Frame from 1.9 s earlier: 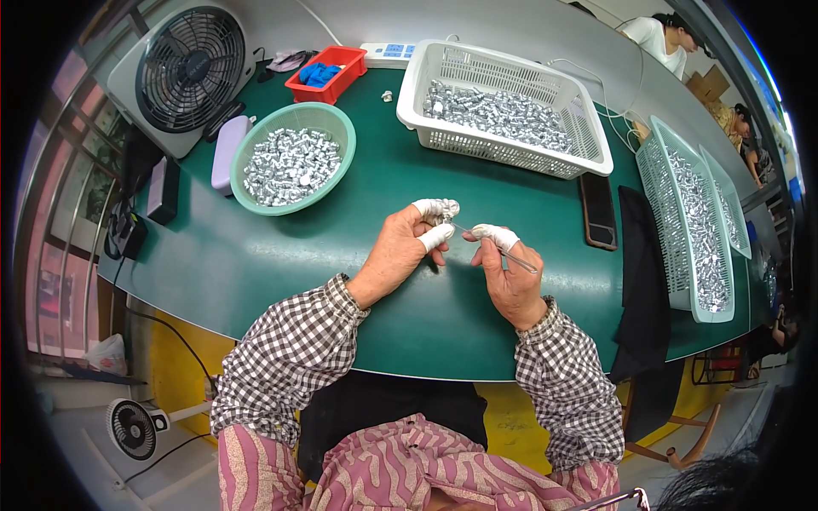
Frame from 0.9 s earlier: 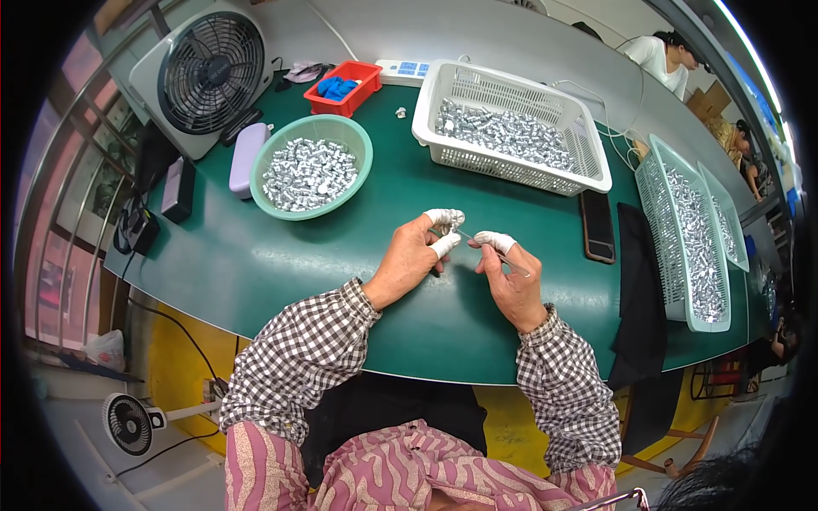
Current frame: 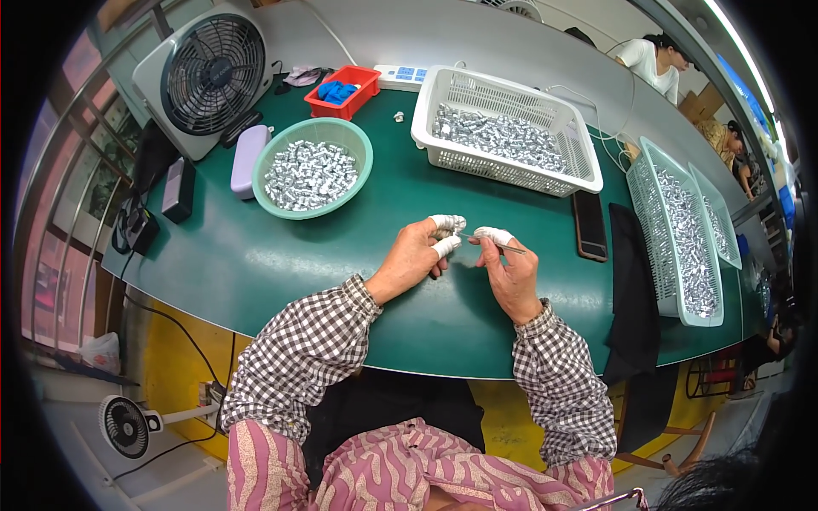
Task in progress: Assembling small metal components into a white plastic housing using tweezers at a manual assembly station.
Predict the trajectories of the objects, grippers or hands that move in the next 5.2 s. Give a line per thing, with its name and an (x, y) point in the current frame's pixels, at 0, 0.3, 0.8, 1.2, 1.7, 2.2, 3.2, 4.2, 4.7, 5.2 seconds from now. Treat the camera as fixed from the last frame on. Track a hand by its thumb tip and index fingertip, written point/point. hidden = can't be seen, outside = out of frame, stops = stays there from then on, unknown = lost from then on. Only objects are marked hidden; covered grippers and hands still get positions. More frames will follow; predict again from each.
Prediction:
metal tweezers: (496, 244) (499, 245) (501, 237) (502, 231) (488, 254) (459, 275) (486, 259) (460, 274) stops
left hand: (457, 244)/(459, 228) (455, 232)/(463, 226) (439, 216)/(462, 219) (448, 224)/(467, 218) (441, 216)/(465, 224) (446, 224)/(467, 237) (446, 226)/(468, 235) (441, 221)/(460, 233) (439, 219)/(459, 231) (445, 223)/(466, 236)
right hand: (483, 242)/(479, 234) (486, 242)/(481, 234) (498, 233)/(485, 227) (504, 228)/(489, 224) (477, 247)/(467, 246) (451, 263)/(462, 270) (463, 258)/(469, 273) (457, 261)/(468, 270) (454, 264)/(467, 272) (456, 264)/(470, 276)

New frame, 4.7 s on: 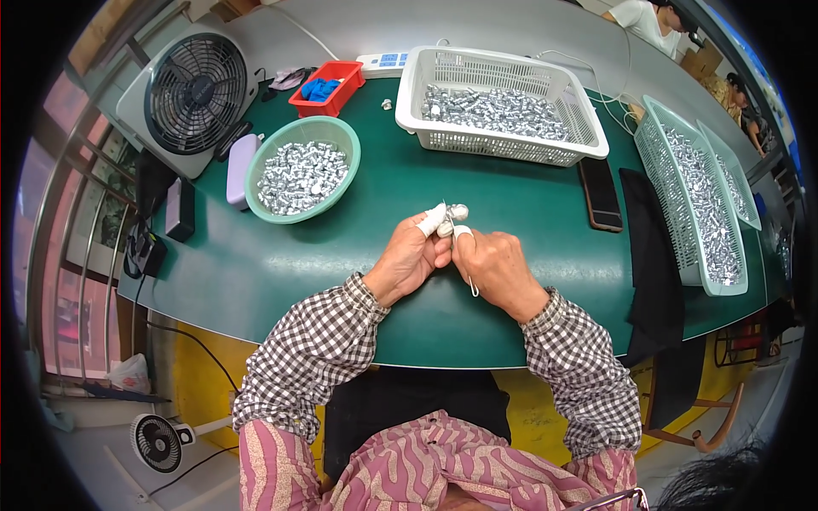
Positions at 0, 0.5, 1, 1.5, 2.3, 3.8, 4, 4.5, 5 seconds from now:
metal tweezers: (465, 259) (466, 261) (466, 262) (472, 250) (484, 231) (490, 230) (492, 232) (485, 241) (511, 211)
small silver metal part: (450, 213) (451, 214) (451, 212) (447, 211) (428, 198) (438, 201) (439, 204) (446, 208) (462, 220)
left hand: (436, 204)/(459, 214) (443, 207)/(467, 219) (441, 207)/(465, 215) (431, 203)/(455, 207) (421, 195)/(439, 191) (428, 197)/(448, 196) (428, 200)/(446, 201) (434, 203)/(451, 207) (454, 214)/(464, 221)
right hand: (458, 249)/(471, 257) (460, 249)/(475, 261) (458, 246)/(475, 259) (461, 237)/(462, 231) (474, 229)/(469, 213) (480, 226)/(470, 216) (476, 229)/(467, 219) (471, 232)/(465, 224) (489, 219)/(483, 220)

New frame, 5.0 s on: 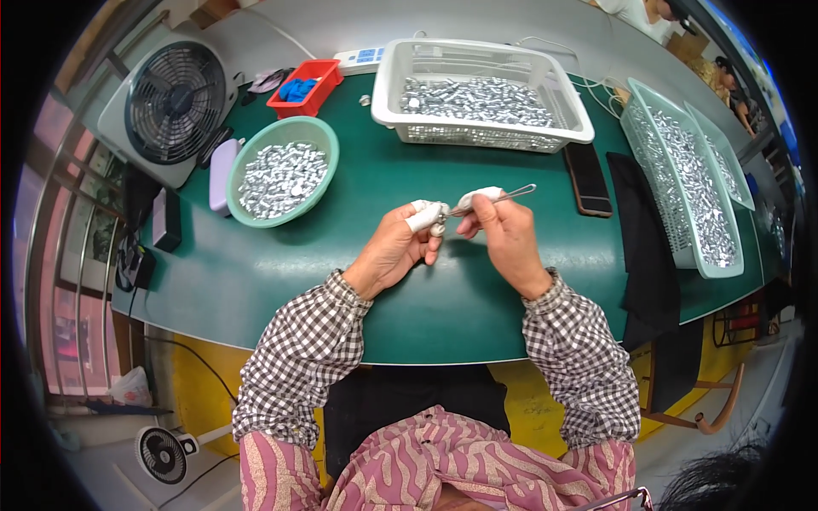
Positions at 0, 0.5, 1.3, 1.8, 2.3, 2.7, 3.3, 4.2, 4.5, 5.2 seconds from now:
metal tweezers: (492, 201) (476, 214) (480, 208) (466, 224) (506, 179) (500, 183) (498, 186) (496, 189) (502, 204) (489, 226)
small silver metal part: (442, 213) (436, 217) (436, 217) (431, 218) (410, 188) hidden hidden hidden hidden hidden
left hand: (434, 207)/(445, 214) (429, 212)/(438, 220) (429, 212)/(438, 219) (424, 213)/(430, 221) (403, 188)/(409, 191) (401, 184)/(397, 168) (395, 195)/(394, 184) (410, 196)/(411, 185) (410, 195)/(424, 186) (432, 220)/(433, 200)
right hand: (470, 210)/(464, 211) (450, 228)/(453, 217) (457, 220)/(457, 220) (454, 221)/(450, 218) (490, 180)/(480, 194) (489, 181)/(479, 193) (482, 186)/(474, 198) (479, 188)/(474, 200) (487, 197)/(478, 203) (469, 217)/(463, 211)

